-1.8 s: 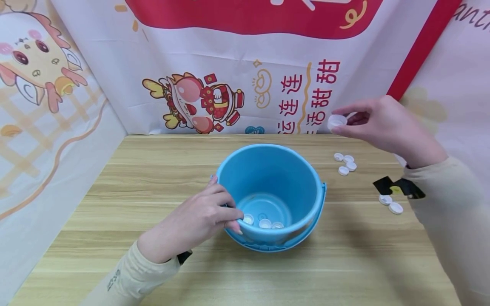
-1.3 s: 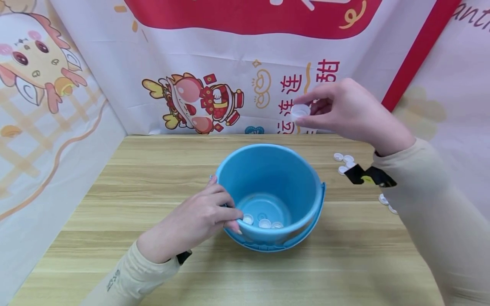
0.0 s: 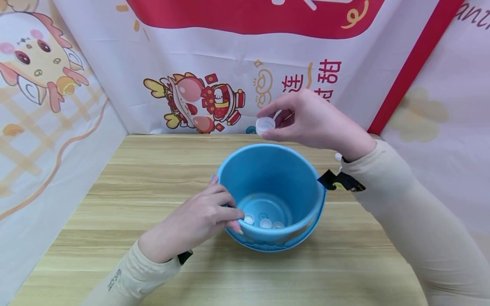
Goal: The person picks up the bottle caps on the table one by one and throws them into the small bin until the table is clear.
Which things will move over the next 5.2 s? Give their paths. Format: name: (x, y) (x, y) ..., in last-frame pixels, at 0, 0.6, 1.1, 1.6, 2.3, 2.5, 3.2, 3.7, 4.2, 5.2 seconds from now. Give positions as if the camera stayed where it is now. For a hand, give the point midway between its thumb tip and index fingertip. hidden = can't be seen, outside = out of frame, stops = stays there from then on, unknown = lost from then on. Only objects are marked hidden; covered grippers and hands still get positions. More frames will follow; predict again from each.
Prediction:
white bottle cap: (265, 126) (265, 209) stops
white bottle cap: (386, 199) (386, 199) (386, 199) (386, 199) (385, 198) (386, 198) (384, 181) (372, 154) (344, 136) (274, 132)
right hand: (256, 127) (266, 130) (323, 136) (372, 172) (378, 197) (377, 198) (374, 181) (360, 154) (333, 137) (264, 134)

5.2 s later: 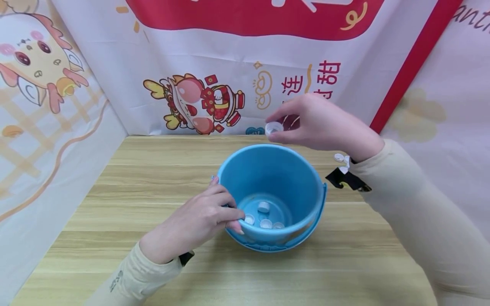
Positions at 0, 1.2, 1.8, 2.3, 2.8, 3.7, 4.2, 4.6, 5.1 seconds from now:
white bottle cap: (274, 129) (253, 146) (253, 198) stops
white bottle cap: (396, 207) (396, 207) (396, 207) (396, 207) (396, 207) (394, 204) (394, 204) (393, 203) (383, 189)
right hand: (264, 132) (241, 149) (263, 138) (322, 136) (372, 174) (384, 206) (385, 208) (386, 207) (373, 189)

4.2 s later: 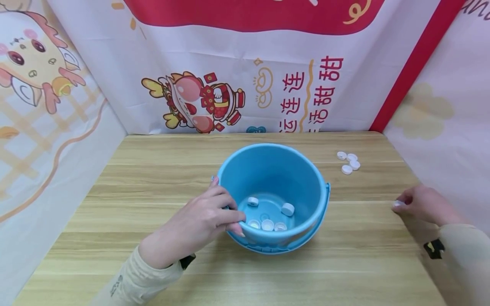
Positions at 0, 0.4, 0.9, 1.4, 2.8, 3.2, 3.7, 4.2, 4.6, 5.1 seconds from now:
white bottle cap: (399, 205) (398, 204) (387, 189) (357, 157) (266, 126) (265, 127) (293, 222) stops
right hand: (390, 209) (390, 207) (377, 189) (347, 158) (257, 127) (255, 129) (261, 130) (316, 124) (346, 153) (349, 165)

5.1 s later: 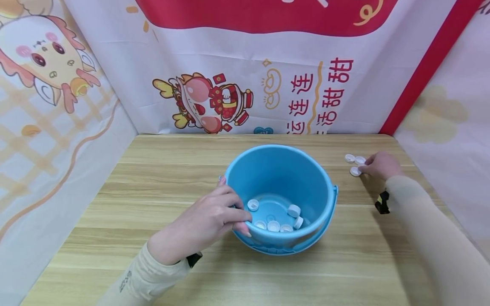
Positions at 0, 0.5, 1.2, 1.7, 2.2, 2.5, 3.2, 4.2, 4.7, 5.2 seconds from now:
white bottle cap: (363, 167) (368, 157) (352, 125) (328, 120) (300, 129) (288, 135) (277, 140) (253, 216) stops
right hand: (357, 168) (362, 158) (343, 123) (318, 121) (290, 131) (279, 136) (269, 141) (313, 118) (344, 149) (349, 171)

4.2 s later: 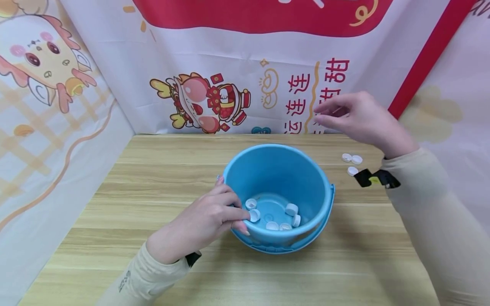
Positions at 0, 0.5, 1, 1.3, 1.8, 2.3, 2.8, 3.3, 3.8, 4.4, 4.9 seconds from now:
white bottle cap: (353, 171) (353, 171) (352, 169) (352, 169) (353, 169) (350, 153) (323, 128) (292, 133) (273, 147) (263, 199) (263, 199)
right hand: (310, 118) (341, 148) (346, 170) (345, 171) (345, 172) (341, 152) (314, 129) (283, 135) (265, 149) (265, 152) (316, 117)

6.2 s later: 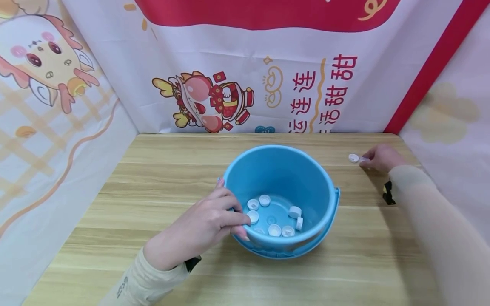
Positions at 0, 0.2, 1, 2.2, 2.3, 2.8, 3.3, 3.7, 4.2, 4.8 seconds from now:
white bottle cap: (364, 160) (364, 160) (368, 165) (290, 149) (283, 157) (264, 169) (262, 167) (269, 213) stops
right hand: (355, 163) (357, 163) (360, 166) (282, 147) (274, 155) (257, 169) (254, 168) (260, 167) (316, 120) (346, 153)

